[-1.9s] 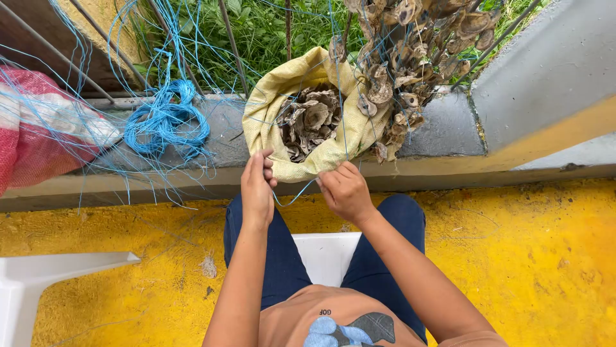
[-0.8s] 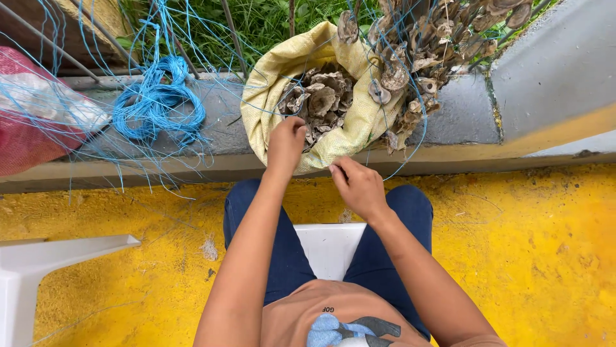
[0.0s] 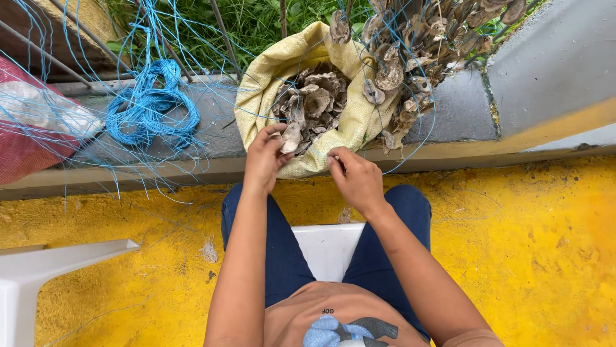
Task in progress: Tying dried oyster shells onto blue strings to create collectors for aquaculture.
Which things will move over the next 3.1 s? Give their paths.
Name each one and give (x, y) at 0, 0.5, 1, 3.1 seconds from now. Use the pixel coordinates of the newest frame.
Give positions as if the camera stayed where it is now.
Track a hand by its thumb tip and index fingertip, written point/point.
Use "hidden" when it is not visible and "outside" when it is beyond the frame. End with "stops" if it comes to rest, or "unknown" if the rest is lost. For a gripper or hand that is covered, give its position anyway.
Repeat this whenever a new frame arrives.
blue string being threaded: (409, 157) (393, 154) (416, 153) (230, 171)
pale elongated oyster shell: (291, 138) (293, 140) (297, 146) outside
left hand: (279, 140)/(283, 127) (286, 141)/(296, 140) (289, 146)/(297, 142) (212, 207)/(221, 205)
right hand: (329, 160)/(331, 156) (315, 156)/(313, 146) (322, 150)/(321, 143) outside

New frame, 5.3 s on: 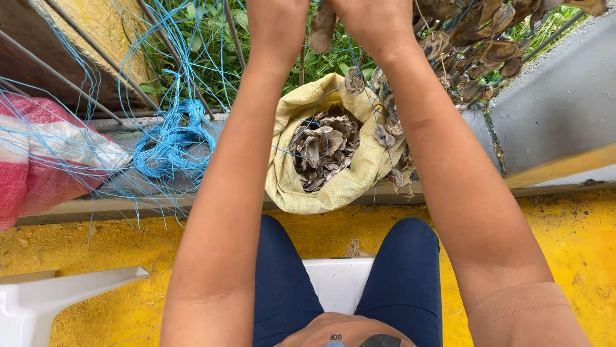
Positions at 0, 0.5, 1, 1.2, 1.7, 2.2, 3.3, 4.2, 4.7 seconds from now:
blue string being threaded: hidden hidden (306, 3) (351, 27) (397, 41) (409, 75) (350, 121) (333, 151) (352, 153)
pale elongated oyster shell: hidden hidden hidden outside (352, 9) (363, 14) (364, 22) stops

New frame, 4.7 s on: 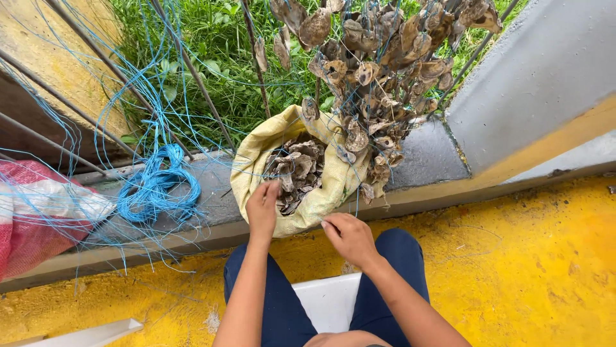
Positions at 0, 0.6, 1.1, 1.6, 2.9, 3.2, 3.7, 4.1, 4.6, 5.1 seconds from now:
blue string being threaded: (321, 169) (341, 181) (358, 187) (350, 209) (347, 204) (307, 212) (313, 229) (316, 245) (299, 239) (303, 238)
jagged brown oyster shell: hidden (277, 179) (280, 203) (278, 207) (303, 228) (306, 228) (316, 218) (308, 216) (294, 206) (297, 202)
left hand: (273, 184)/(281, 184) (265, 173)/(268, 171) (262, 191)/(270, 193) (259, 192)/(281, 195) (287, 206)/(305, 213) (301, 214)/(305, 212) (303, 235)/(304, 235) (313, 251)/(314, 256) (309, 253)/(311, 257) (313, 256)/(314, 259)
right hand: (324, 224)/(325, 221) (334, 237)/(334, 236) (331, 235)/(327, 226) (318, 245)/(313, 236) (317, 225)/(316, 221) (316, 219)/(310, 216) (328, 212)/(329, 208) (316, 209)/(315, 205) (294, 205)/(292, 197) (294, 202)/(294, 194)

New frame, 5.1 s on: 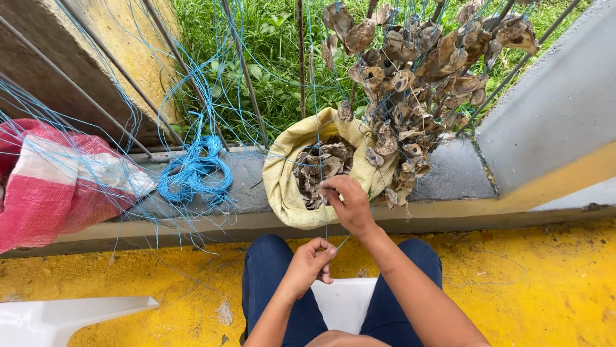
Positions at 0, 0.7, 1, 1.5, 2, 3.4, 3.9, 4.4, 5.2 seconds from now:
blue string being threaded: (326, 229) (325, 215) (321, 180) (321, 143) (313, 167) (311, 121) (330, 81) (326, 90) (363, 109)
jagged brown oyster shell: (325, 193) (318, 139) (323, 138) (325, 138) (323, 142) (316, 135) (322, 125) (320, 122) (317, 118)
left hand: (334, 249)/(334, 253) (336, 254)/(336, 258) (329, 208)/(330, 200) (306, 154)/(298, 138) (319, 157)/(312, 142) (306, 132)/(306, 130) (323, 88)/(322, 82) (322, 96)/(322, 92) (309, 97)/(310, 90)
right hand: (323, 192)/(324, 184) (314, 128)/(313, 112) (321, 125)/(319, 120) (325, 124)/(325, 117) (323, 123)/(325, 116) (318, 119)/(320, 94) (321, 108)/(328, 108) (332, 93)/(335, 89) (466, 110)/(448, 112)

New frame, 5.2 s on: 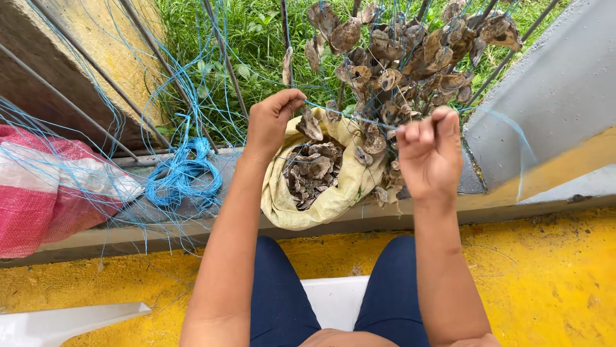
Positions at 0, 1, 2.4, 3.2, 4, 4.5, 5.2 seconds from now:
blue string being threaded: (354, 117) (371, 214) (330, 213) (346, 224) (347, 216) (355, 220) (358, 199)
jagged brown oyster shell: (309, 124) (334, 140) (323, 151) (335, 122) stops
yellow sack of shells: (316, 170) (316, 170) (316, 170) (316, 170) (316, 170) (316, 176) (324, 180)
left hand: (299, 104)/(301, 97) (319, 125)/(326, 109) (308, 134)/(310, 135) (310, 210)/(309, 206) (294, 197)/(286, 187) (308, 211)/(306, 210) (323, 239)/(327, 233)
right hand: (457, 118)/(439, 120) (351, 226)/(341, 230) (330, 235)/(325, 230) (329, 233)/(328, 225) (334, 249)/(329, 232) (340, 248)/(334, 239) (351, 222)/(348, 218)

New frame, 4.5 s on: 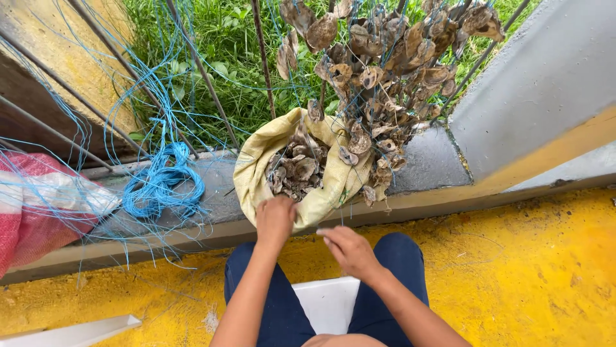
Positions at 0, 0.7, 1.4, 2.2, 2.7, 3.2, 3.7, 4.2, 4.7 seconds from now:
blue string being threaded: (341, 212) (343, 190) (346, 190) (347, 187) (346, 188) (346, 187) (344, 186) (341, 185) (309, 198)
small cupped oyster shell: hidden hidden hidden hidden hidden hidden (313, 193) (312, 193) (294, 198)
left hand: (294, 205)/(292, 204) (310, 233)/(314, 226) (299, 204)/(294, 204) (287, 182)/(285, 183) (291, 191)/(283, 188) (287, 174)/(285, 175) (315, 194)/(314, 188) (311, 201)/(309, 194) (286, 194)/(291, 189)
right hand: (327, 241)/(321, 232) (337, 214)/(334, 210) (337, 214)/(333, 209) (336, 213)/(333, 209) (337, 215)/(332, 209) (337, 214)/(334, 209) (336, 214)/(333, 208) (336, 207)/(333, 193) (321, 213)/(318, 204)

